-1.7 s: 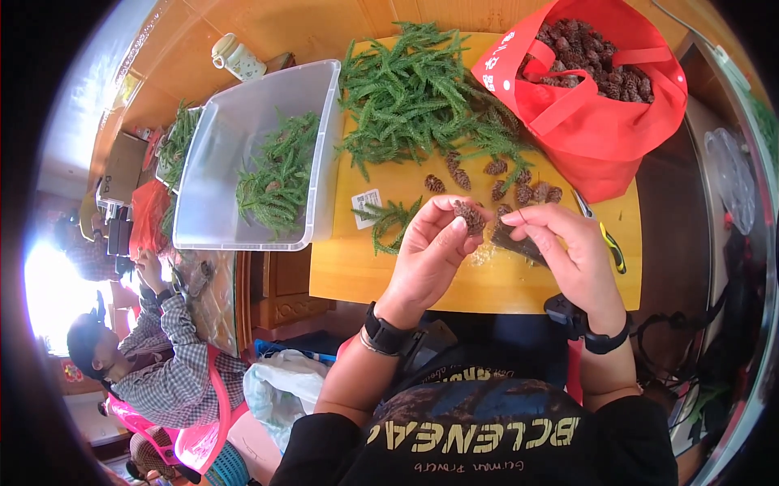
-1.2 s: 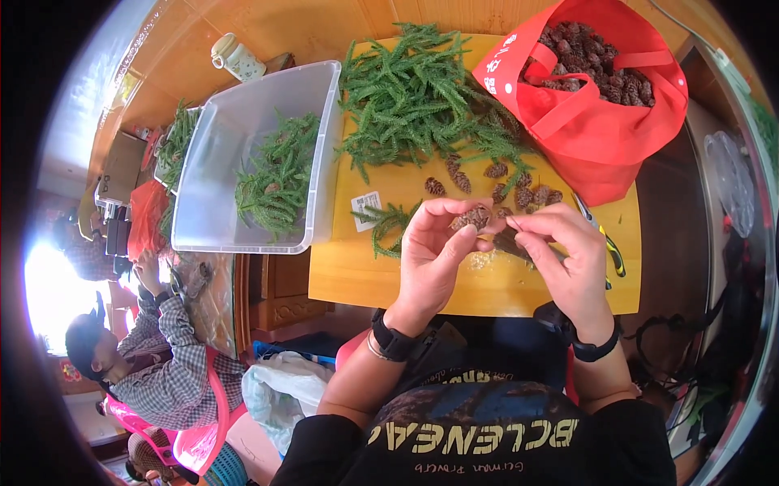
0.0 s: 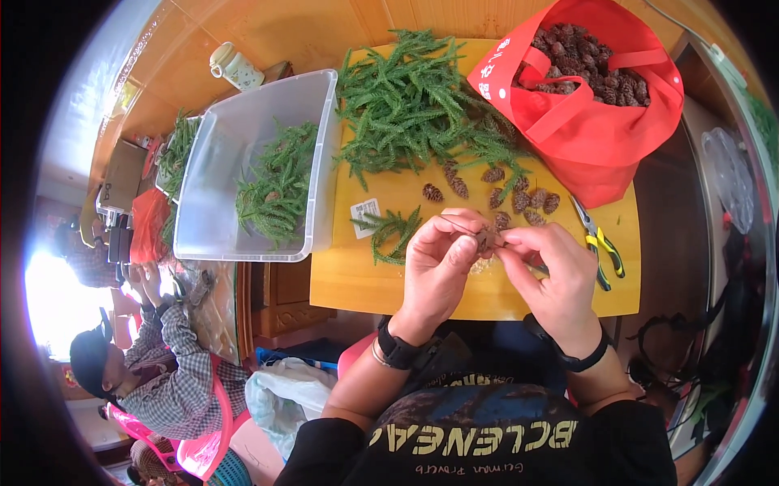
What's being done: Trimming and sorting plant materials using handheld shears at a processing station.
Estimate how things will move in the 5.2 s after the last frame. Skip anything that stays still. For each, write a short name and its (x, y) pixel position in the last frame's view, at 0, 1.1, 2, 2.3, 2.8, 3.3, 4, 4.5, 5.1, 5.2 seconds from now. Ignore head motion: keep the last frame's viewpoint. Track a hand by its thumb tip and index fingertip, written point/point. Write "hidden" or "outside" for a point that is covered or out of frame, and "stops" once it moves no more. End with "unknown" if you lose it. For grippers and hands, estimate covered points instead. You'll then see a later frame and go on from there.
small brown pine cone: (482, 241) (481, 253) (483, 254) (486, 253) (495, 283) (493, 270) (485, 257) (493, 263) (502, 274) (504, 274)
thin brown wire: (469, 231) (469, 230) (497, 253) (500, 254) hidden hidden (502, 262) (504, 261) (515, 258) (516, 258)
left hand: (467, 244)/(470, 226) (463, 236)/(468, 242) (467, 241)/(473, 240) (471, 244)/(474, 240) (494, 268)/(492, 263) (499, 281)/(492, 268) (471, 249)/(468, 241) (479, 255)/(476, 247) (487, 263)/(487, 259) (489, 264)/(487, 259)
right hand: (508, 250)/(513, 235) (508, 259)/(512, 248) (515, 257)/(520, 252) (516, 259)/(521, 253) (519, 283)/(475, 249) (516, 279)/(515, 257) (513, 293)/(520, 248) (510, 269)/(519, 260) (506, 289)/(493, 249) (508, 290)/(496, 253)

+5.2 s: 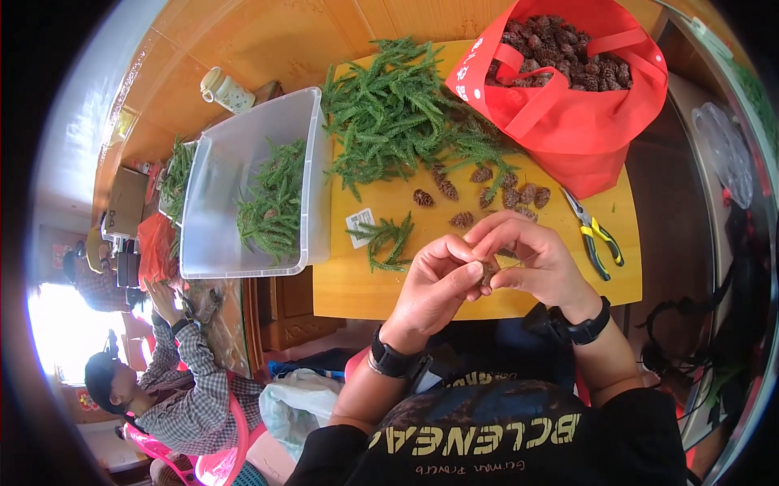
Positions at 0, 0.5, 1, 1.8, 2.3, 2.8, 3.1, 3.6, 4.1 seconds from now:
small brown pine cone: (488, 272) (487, 275) (483, 281) (495, 317) (493, 286) (486, 267) (484, 262) (485, 258) (482, 256)
left hand: (473, 264)/(471, 259) (473, 266)/(474, 261) (470, 273)/(468, 266) (491, 307)/(495, 295) (482, 284)/(482, 272) (482, 276)/(474, 264) stops
right hand: (492, 287)/(479, 252) (496, 282)/(488, 259) (493, 278)/(489, 265) (507, 331)/(517, 307) (494, 300)/(509, 279) (492, 276)/(504, 267) (496, 263)/(503, 257) (497, 265)/(505, 256) (501, 256)/(497, 252)

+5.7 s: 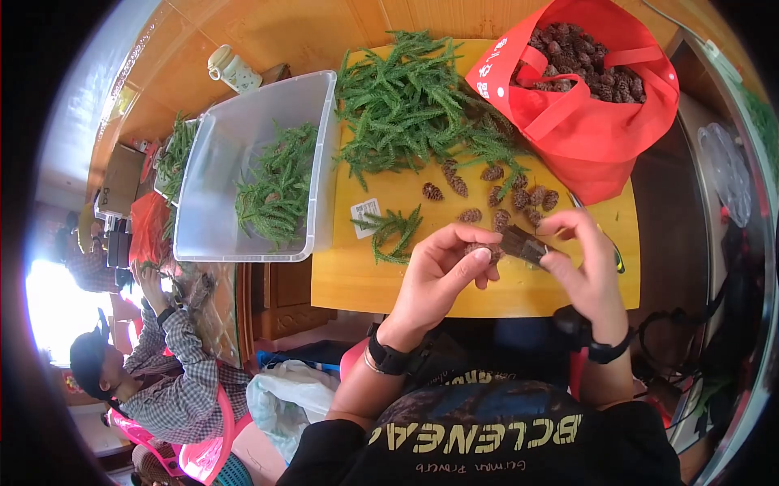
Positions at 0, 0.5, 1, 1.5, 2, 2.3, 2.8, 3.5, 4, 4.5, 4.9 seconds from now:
small brown pine cone: (484, 253) (480, 242) (483, 230) (469, 227) (470, 231) (478, 238) (473, 232) (469, 231) (457, 224) (498, 254) (512, 255)
thin brown wire: hidden hidden hidden hidden hidden hidden hidden hidden (486, 210) (514, 228) (533, 242)
yellow and black pliers: (615, 255) (602, 243) (570, 271) (543, 253) (540, 253) (546, 255) (546, 255) (545, 256) (586, 244) (597, 240) (598, 241)
left hand: (483, 253)/(493, 239) (482, 251)/(479, 225) (487, 241)/(474, 212) (479, 240)/(458, 215) (477, 242)/(458, 217) (443, 209)/(476, 205) (472, 231)/(470, 221) (482, 237)/(470, 217) (472, 233)/(452, 213) (495, 258)/(487, 243) (499, 270)/(489, 248)
right hand: (546, 249)/(555, 231) (605, 263)/(616, 249) (571, 300)/(587, 293) (548, 282)/(570, 276) (546, 279)/(567, 273) (550, 281)/(573, 274) (553, 279)/(574, 274) (552, 281)/(575, 277) (587, 269)/(603, 270) (603, 266)/(610, 250) (524, 256)/(505, 231)

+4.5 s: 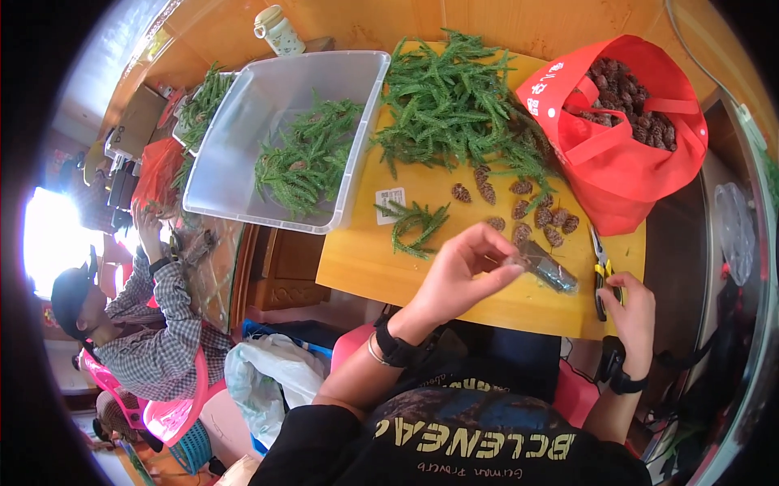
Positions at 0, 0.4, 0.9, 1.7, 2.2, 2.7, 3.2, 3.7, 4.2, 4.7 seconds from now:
small brown pine cone: (515, 264) (528, 267) (535, 269) (523, 257) (521, 257) (512, 270) (502, 261) stops
thin brown wire: (535, 242) (550, 258) hidden hidden hidden hidden hidden (488, 231) stops
green fir sprig: (414, 224) (414, 224) (423, 217) (479, 229) (478, 235) (485, 235) (497, 245) (500, 248) (508, 242) (511, 245)
left hand: (512, 267)/(507, 251) (513, 279)/(508, 256) (426, 238)/(417, 218) (473, 233)/(477, 204) (473, 226)/(473, 219) (477, 238)/(463, 226) (491, 263)/(482, 249) (496, 266)/(480, 249) (492, 267)/(482, 250) (490, 273)/(487, 254)
right hand: (604, 294)/(613, 280) (539, 269)/(524, 243) (545, 261)/(527, 252) (526, 253)/(514, 241) (526, 252)/(511, 243) (501, 274)/(504, 254) (496, 273)/(514, 247) (498, 272)/(528, 242) (497, 274)/(526, 243) (502, 275)/(530, 235)

